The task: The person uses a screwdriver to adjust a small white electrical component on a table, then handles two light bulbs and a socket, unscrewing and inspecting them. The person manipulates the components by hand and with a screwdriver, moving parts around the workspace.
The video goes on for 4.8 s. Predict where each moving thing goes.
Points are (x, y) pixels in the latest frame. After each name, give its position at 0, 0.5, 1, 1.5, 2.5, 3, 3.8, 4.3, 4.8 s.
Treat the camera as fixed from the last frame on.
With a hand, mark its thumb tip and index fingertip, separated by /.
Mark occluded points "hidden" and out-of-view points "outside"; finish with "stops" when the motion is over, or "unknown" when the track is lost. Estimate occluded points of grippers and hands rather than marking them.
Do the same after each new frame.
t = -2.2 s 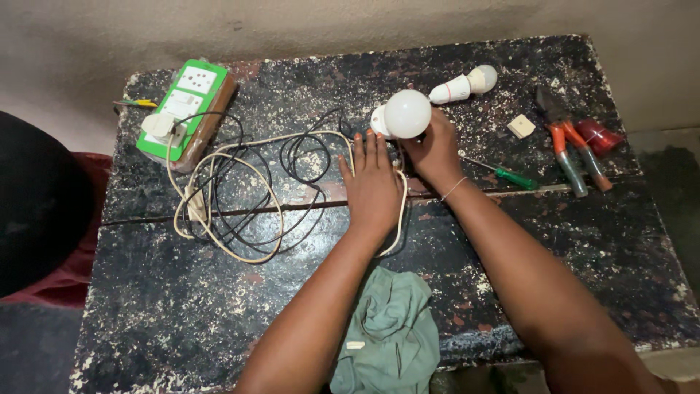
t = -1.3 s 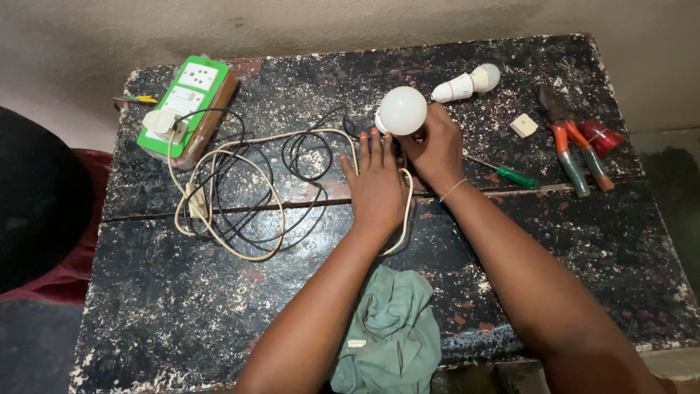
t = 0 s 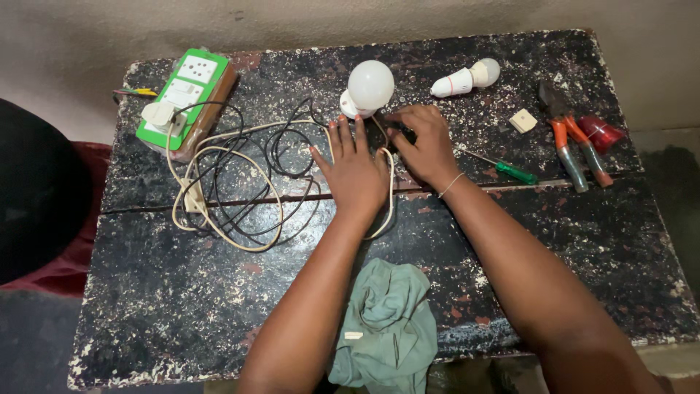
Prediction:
white light bulb in white socket: (366, 90) (383, 85) (386, 85) (397, 83) (393, 102) (387, 97) (423, 101) (411, 108) (420, 103)
left hand: (380, 152)/(355, 118) (381, 156)/(359, 120) (378, 156)/(364, 120) (370, 155)/(360, 117) (376, 157)/(355, 124) (356, 133)/(351, 105) (379, 157)/(354, 122) (394, 169)/(404, 155) (399, 171)/(399, 150)
right hand: (392, 133)/(390, 119) (391, 132)/(389, 120) (391, 132)/(388, 120) (404, 120)/(412, 109) (404, 122)/(425, 91) (407, 118)/(419, 92) (409, 113)/(420, 91) (396, 121)/(415, 99) (403, 115)/(422, 101)

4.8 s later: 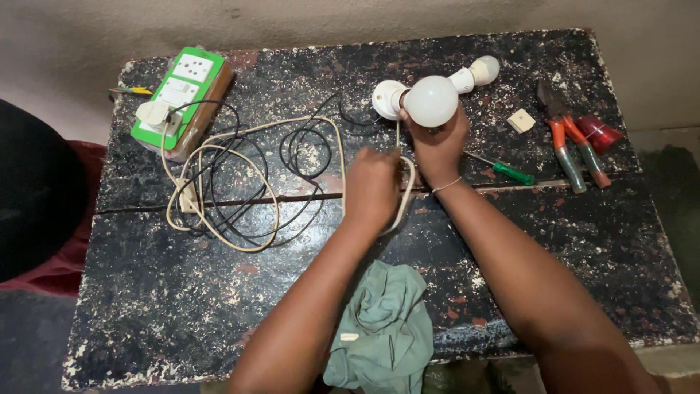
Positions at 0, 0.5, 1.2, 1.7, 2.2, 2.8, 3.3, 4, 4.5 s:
white light bulb in white socket: (419, 101) (404, 103) (393, 91) (392, 74) (383, 83) (382, 83) (386, 89) (371, 86) (377, 77)
left hand: (398, 169)/(398, 148) (424, 178)/(413, 161) (405, 170)/(395, 136) (391, 156)/(386, 136) (376, 154)/(348, 123) (376, 153)/(356, 114) (381, 153)/(369, 116) (381, 151)/(358, 115) (387, 149)/(365, 120)
right hand: (402, 112)/(421, 98) (390, 121)/(404, 92) (388, 131)/(408, 94) (404, 142)/(399, 103) (402, 140)/(394, 119) (392, 142)/(389, 106) (391, 130)/(385, 113) (398, 128)/(390, 121) (396, 129)/(390, 120)

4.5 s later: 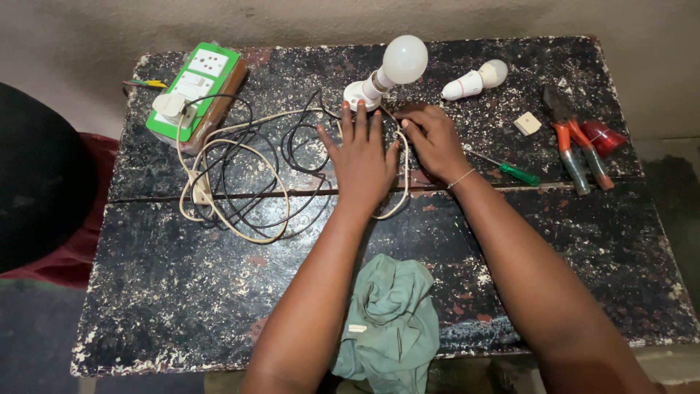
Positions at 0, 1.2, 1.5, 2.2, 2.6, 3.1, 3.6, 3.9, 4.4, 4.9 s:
white light bulb in white socket: (388, 72) (383, 71) (385, 69) (382, 76) (386, 79) (392, 79) (398, 87) (402, 91) (394, 89) (401, 85)
left hand: (395, 144)/(375, 114) (390, 146)/(371, 116) (390, 147)/(376, 116) (387, 148)/(372, 116) (382, 153)/(372, 116) (382, 153)/(375, 124) (390, 158)/(382, 140) (387, 162)/(386, 146) (390, 162)/(389, 135) (408, 175)/(405, 139)
right hand: (405, 124)/(399, 116) (395, 135)/(393, 127) (395, 136)/(391, 126) (394, 141)/(388, 133) (395, 148)/(381, 130) (399, 137)/(390, 118) (398, 129)/(418, 82) (403, 129)/(403, 100) (408, 129)/(403, 98) (408, 125)/(401, 104)

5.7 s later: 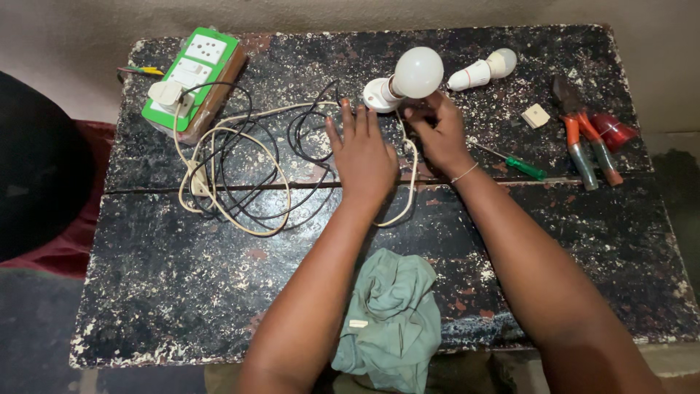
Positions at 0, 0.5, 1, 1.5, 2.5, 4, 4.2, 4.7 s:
white light bulb in white socket: (407, 79) (411, 78) (410, 78) (415, 75) (397, 67) (408, 64) (401, 68) (396, 72)
left hand: (383, 143)/(369, 108) (393, 144)/(381, 112) (386, 143)/(371, 113) (381, 144)/(372, 114) (392, 136)/(374, 106) (391, 144)/(384, 112) (397, 144)/(389, 115) (408, 156)/(394, 128)
right hand: (407, 112)/(407, 91) (402, 120)/(415, 95) (392, 133)/(385, 111) (395, 131)/(385, 107) (397, 137)/(388, 103) (408, 78)/(438, 47) (391, 87)/(420, 52) (382, 88)/(407, 55)

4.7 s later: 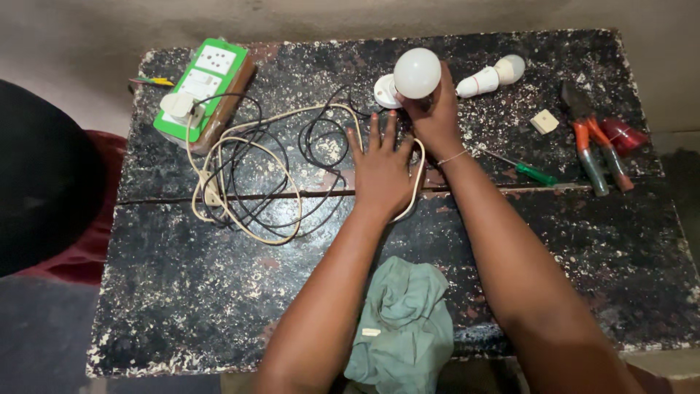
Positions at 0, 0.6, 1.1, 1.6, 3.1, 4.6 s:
left hand: (423, 163)/(408, 134) (430, 171)/(415, 133) (390, 138)/(387, 113) (396, 131)/(378, 95) (406, 129)/(373, 89) (394, 132)/(362, 80)
right hand: (396, 95)/(422, 62) (391, 102)/(408, 72) (394, 101)/(408, 74) (403, 99)/(409, 67) (400, 103)/(411, 79) (400, 101)/(411, 79)

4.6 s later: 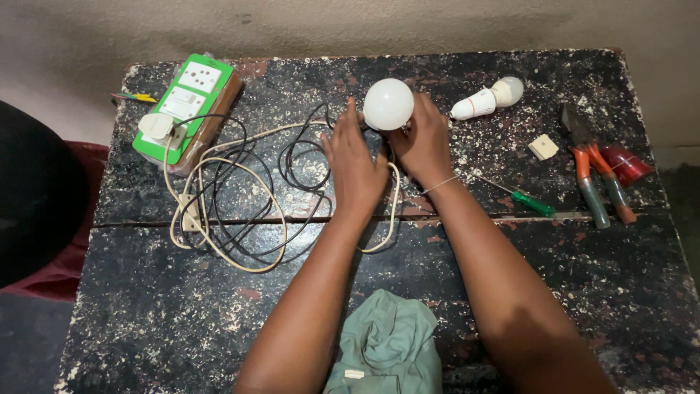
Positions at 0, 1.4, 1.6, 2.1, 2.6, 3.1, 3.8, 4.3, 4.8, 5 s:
white light bulb in white socket: (387, 106) (385, 101) (386, 100) (386, 101) (384, 100) (386, 98) (392, 97) (395, 97) (400, 95) (401, 95)
left hand: (382, 155)/(347, 102) (379, 148)/(351, 100) (375, 142)/(349, 99) (372, 147)/(350, 101) (371, 150)/(349, 103) (371, 150)/(349, 101) (377, 147)/(355, 104) (382, 140)/(355, 105) (377, 140)/(356, 103) (375, 141)/(354, 104)

